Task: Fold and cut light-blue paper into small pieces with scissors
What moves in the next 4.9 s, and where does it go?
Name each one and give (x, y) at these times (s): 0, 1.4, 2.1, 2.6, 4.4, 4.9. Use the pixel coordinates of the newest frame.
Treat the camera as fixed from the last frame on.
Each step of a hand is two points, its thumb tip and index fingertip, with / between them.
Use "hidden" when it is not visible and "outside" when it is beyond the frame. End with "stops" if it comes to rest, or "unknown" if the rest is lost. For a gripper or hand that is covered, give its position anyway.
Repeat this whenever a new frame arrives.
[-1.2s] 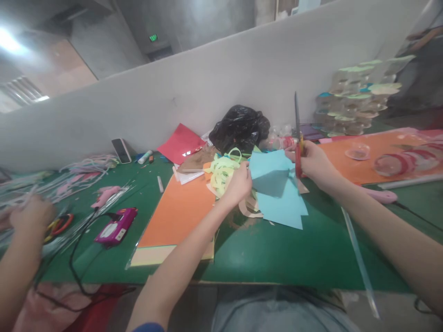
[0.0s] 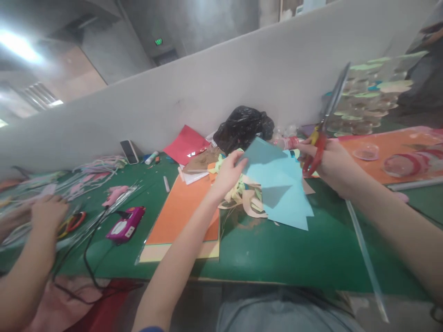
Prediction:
red and yellow scissors: (320, 135) (313, 142) (330, 133) (330, 135) (292, 165) (288, 169)
large light-blue paper sheet: (285, 189) (285, 189) (285, 189) (286, 184) (284, 210) (309, 250)
small folded light-blue paper piece: (262, 159) (188, 197) (186, 193) stops
left hand: (247, 160)/(249, 159) (175, 201)/(179, 195) (227, 179)/(225, 182) (273, 172)/(261, 163) (263, 178)/(267, 172) (272, 189)/(270, 200)
right hand: (295, 145)/(302, 149) (294, 158)/(301, 160) (308, 139)/(303, 149) (309, 137)/(308, 148) (278, 187)/(285, 179) (274, 186)/(280, 181)

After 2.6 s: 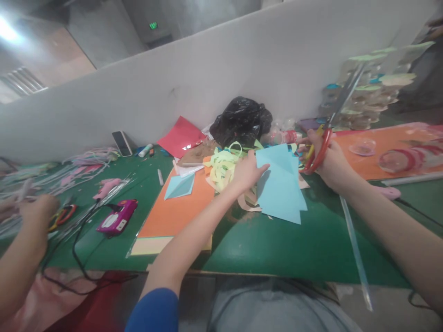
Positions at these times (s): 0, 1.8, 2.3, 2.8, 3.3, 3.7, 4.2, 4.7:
red and yellow scissors: (327, 129) (286, 159) (282, 163) (292, 150) (293, 150) (290, 151) (289, 152) (292, 148)
large light-blue paper sheet: (280, 178) (276, 205) (300, 245) (273, 204) (289, 225) (304, 273) (301, 271) (302, 292)
left hand: (267, 166)/(256, 157) (257, 172)/(261, 166) (265, 183)/(263, 195) (241, 199)/(245, 201) (265, 239)/(260, 224) (252, 242)/(268, 230) (244, 239)/(258, 233) (253, 261)/(262, 256)
right hand: (306, 130)/(303, 142) (271, 182)/(279, 173) (267, 180)/(274, 175) (274, 164)/(282, 167) (276, 162)/(284, 166) (272, 164)/(283, 165) (270, 165)/(284, 165) (274, 162)/(285, 165)

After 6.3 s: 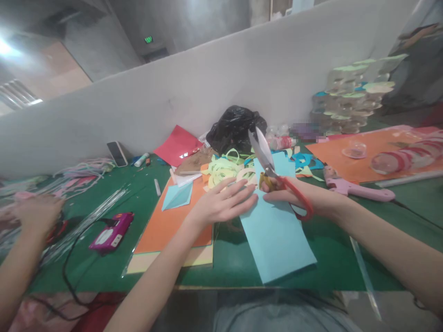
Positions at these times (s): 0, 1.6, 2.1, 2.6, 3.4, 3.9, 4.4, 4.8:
red and yellow scissors: (274, 180) hidden hidden (270, 194) stops
large light-blue paper sheet: (276, 232) (265, 200) (214, 155) (230, 157) (230, 155) (240, 158) (247, 161) (257, 165)
left hand: (242, 203)/(254, 202) (246, 192)/(240, 196) (211, 165)/(210, 172) (224, 170)/(223, 176) (226, 173)/(225, 177) (234, 176)/(232, 180) (240, 180)/(238, 187) (245, 184)/(244, 195)

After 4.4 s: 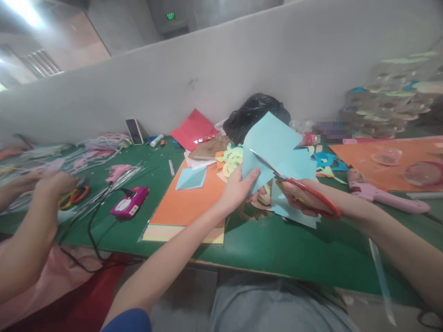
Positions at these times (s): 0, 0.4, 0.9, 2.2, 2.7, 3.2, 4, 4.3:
red and yellow scissors: (287, 183) (288, 185) (287, 186) (291, 175) (304, 160) (327, 149) (375, 126) (369, 132)
large light-blue paper sheet: (270, 149) (280, 154) (280, 155) (296, 186) stops
small folded light-blue paper piece: hidden hidden (258, 182) (260, 182) (260, 169) (276, 157) (287, 170) (265, 153)
left hand: (262, 167)/(256, 175) (267, 172)/(262, 183) (260, 167)/(263, 196) (268, 176)/(263, 175) (267, 175)/(261, 174) (262, 157)/(261, 161) (270, 166)/(275, 159) (244, 152)/(254, 145)
right hand: (279, 184)/(299, 207) (277, 187)/(289, 204) (278, 189)/(283, 204) (278, 178)/(284, 196) (284, 176)/(296, 184) unknown

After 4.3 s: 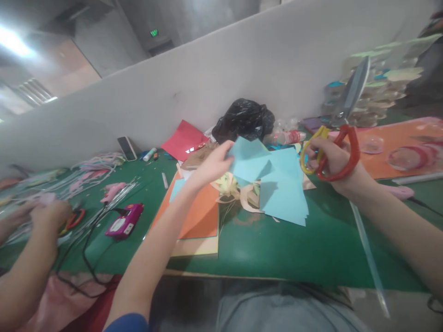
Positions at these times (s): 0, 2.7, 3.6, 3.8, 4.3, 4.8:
red and yellow scissors: (339, 129) (322, 140) (336, 130) stops
small folded light-blue paper piece: (249, 159) (190, 186) (186, 184) stops
left hand: (230, 160)/(238, 151) (183, 188)/(188, 187) (268, 176)/(263, 168) (265, 170)/(260, 164) (266, 161)/(269, 150) (248, 159)/(249, 160)
right hand: (305, 144)/(318, 150) (295, 154)/(303, 163) (327, 124)/(308, 148) (322, 127)/(305, 149) unknown

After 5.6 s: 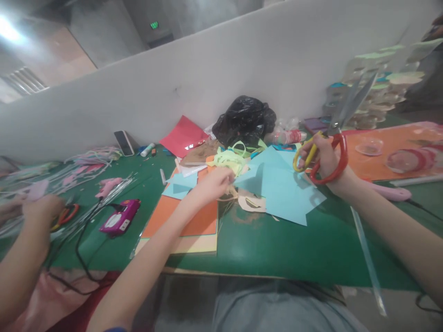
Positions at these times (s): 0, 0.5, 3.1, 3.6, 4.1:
large light-blue paper sheet: (280, 178) (289, 179) (251, 133) (254, 134) (261, 139)
left hand: (223, 183)/(232, 186) (255, 178)/(250, 179) (236, 152)/(232, 158) (239, 156)/(235, 159) (241, 157)/(238, 161)
right hand: (310, 133)/(306, 153) (300, 138)/(304, 155) unknown

